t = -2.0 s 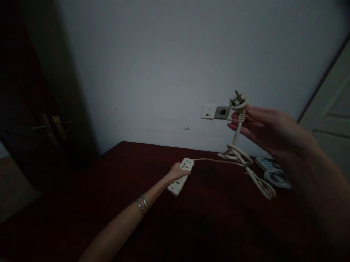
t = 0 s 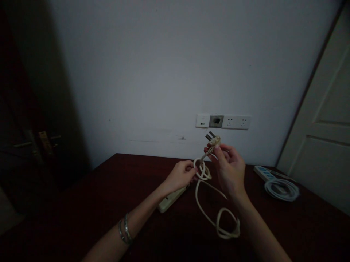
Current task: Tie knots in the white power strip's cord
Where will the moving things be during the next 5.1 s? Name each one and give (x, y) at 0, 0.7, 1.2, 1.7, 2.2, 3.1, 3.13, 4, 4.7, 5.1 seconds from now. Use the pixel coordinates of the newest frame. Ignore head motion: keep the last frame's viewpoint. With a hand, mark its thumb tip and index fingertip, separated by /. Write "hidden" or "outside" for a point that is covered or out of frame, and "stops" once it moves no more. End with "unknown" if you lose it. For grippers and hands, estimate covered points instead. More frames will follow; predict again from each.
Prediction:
white power strip with cord: (175, 195) (177, 188) (176, 187) stops
left hand: (198, 169)/(201, 174) (193, 162)/(197, 166) (193, 164)/(193, 170) (194, 164)/(195, 170) (191, 161)/(195, 162) (190, 160)/(192, 165) (190, 159)/(192, 165) (191, 157)/(193, 164) (192, 159)/(193, 163) (198, 170)/(199, 175)
right hand: (217, 147)/(217, 147) (217, 150)/(218, 148) (209, 152)/(212, 152) (214, 150)/(214, 152) (210, 155)/(207, 154) (205, 161)/(204, 158) (206, 161)/(203, 156) (208, 171)/(205, 172) (205, 164)/(203, 167) (207, 162)/(204, 162)

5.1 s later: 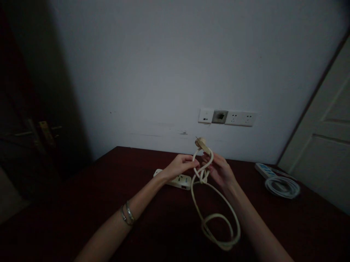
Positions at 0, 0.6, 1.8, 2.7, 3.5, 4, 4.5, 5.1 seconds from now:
left hand: (200, 165)/(200, 169) (194, 155)/(197, 160) (192, 155)/(193, 160) (195, 159)/(195, 163) (205, 166)/(200, 171) (199, 160)/(197, 168) (195, 157)/(193, 162) (195, 159)/(195, 164)
right hand: (209, 156)/(206, 157) (213, 158)/(215, 164) (213, 167)/(209, 164) (215, 166)/(212, 165) (218, 165)/(218, 168) (205, 159)/(205, 164) (204, 156)/(204, 162) (221, 148)/(218, 146)

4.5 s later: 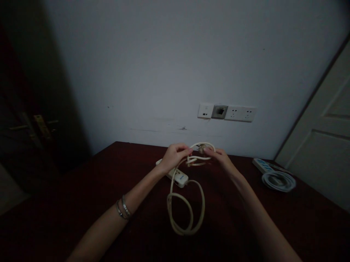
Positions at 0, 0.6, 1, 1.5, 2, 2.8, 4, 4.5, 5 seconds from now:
left hand: (194, 151)/(192, 156) (194, 154)/(194, 158) (185, 147)/(198, 155) (190, 171)/(189, 165) (184, 186)/(188, 186) (198, 162)/(197, 154) (190, 146)/(189, 146) (193, 155)/(190, 137) (190, 163)/(193, 146)
right hand: (203, 151)/(203, 156) (220, 143)/(217, 141) (228, 143)/(230, 140) (247, 140)/(250, 136) unknown

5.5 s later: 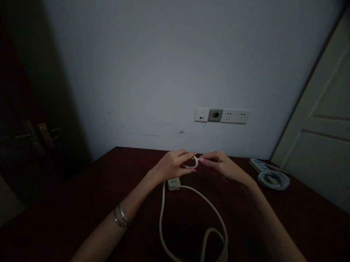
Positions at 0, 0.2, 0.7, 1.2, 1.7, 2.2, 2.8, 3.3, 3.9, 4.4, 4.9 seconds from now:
left hand: (194, 171)/(196, 155) (194, 169)/(196, 154) (187, 159)/(188, 144) (185, 165)/(188, 151) (194, 174)/(198, 160) (192, 165)/(194, 150) (190, 166)/(193, 151) (196, 175)/(200, 157) (200, 174)/(194, 153) (194, 176)/(191, 165) (189, 168)/(194, 169)
right hand: (199, 160)/(198, 169) (197, 158)/(200, 169) (203, 160)/(197, 164) (199, 164)/(199, 170) (198, 167)/(202, 175) (201, 159)/(194, 164) (203, 162)/(199, 167) (199, 160)/(200, 161) (197, 157)/(200, 158) (193, 160)/(188, 158) (195, 161)/(189, 164)

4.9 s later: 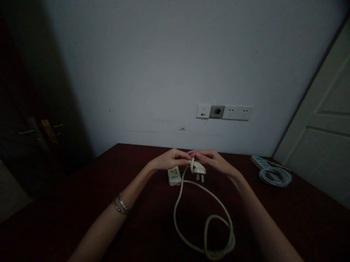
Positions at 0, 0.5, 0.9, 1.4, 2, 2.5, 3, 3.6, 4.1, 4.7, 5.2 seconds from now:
left hand: (189, 164)/(194, 165) (189, 165)/(194, 165) (188, 160)/(192, 163) (182, 153)/(182, 160) (178, 149)/(178, 155) (176, 145)/(176, 150) (177, 145)/(177, 144) (186, 149)/(190, 149) (192, 167)/(188, 180) (203, 201)/(192, 207) (204, 222)/(203, 220)
right hand: (196, 157)/(190, 159) (196, 164)/(193, 161) (196, 159)/(198, 160) (198, 156)/(200, 157) (189, 159)/(186, 154) (190, 169)/(184, 160) (176, 174)/(173, 170) (182, 156)/(182, 163) (211, 141)/(208, 143) (219, 122)/(214, 124) (229, 126)/(237, 128)

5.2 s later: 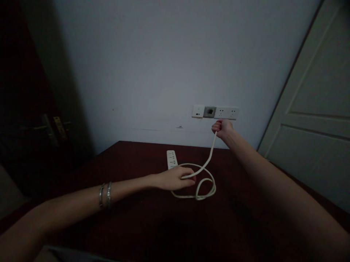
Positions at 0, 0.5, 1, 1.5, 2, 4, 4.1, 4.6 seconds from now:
white power strip with cord: (172, 162) (172, 161) (174, 162) (177, 160) (175, 157) (179, 156) (177, 156) (174, 157)
left hand: (196, 184)/(196, 186) (194, 176)/(201, 171) (211, 176)/(213, 177) (193, 141)/(192, 143) (182, 134)/(182, 137) (189, 133)/(192, 135) (183, 131)/(186, 132) (159, 120)/(161, 122)
right hand: (217, 122)/(223, 122) (218, 107)/(224, 108) (213, 95)/(216, 100) (224, 124)/(225, 139) (207, 141)/(211, 154) unknown

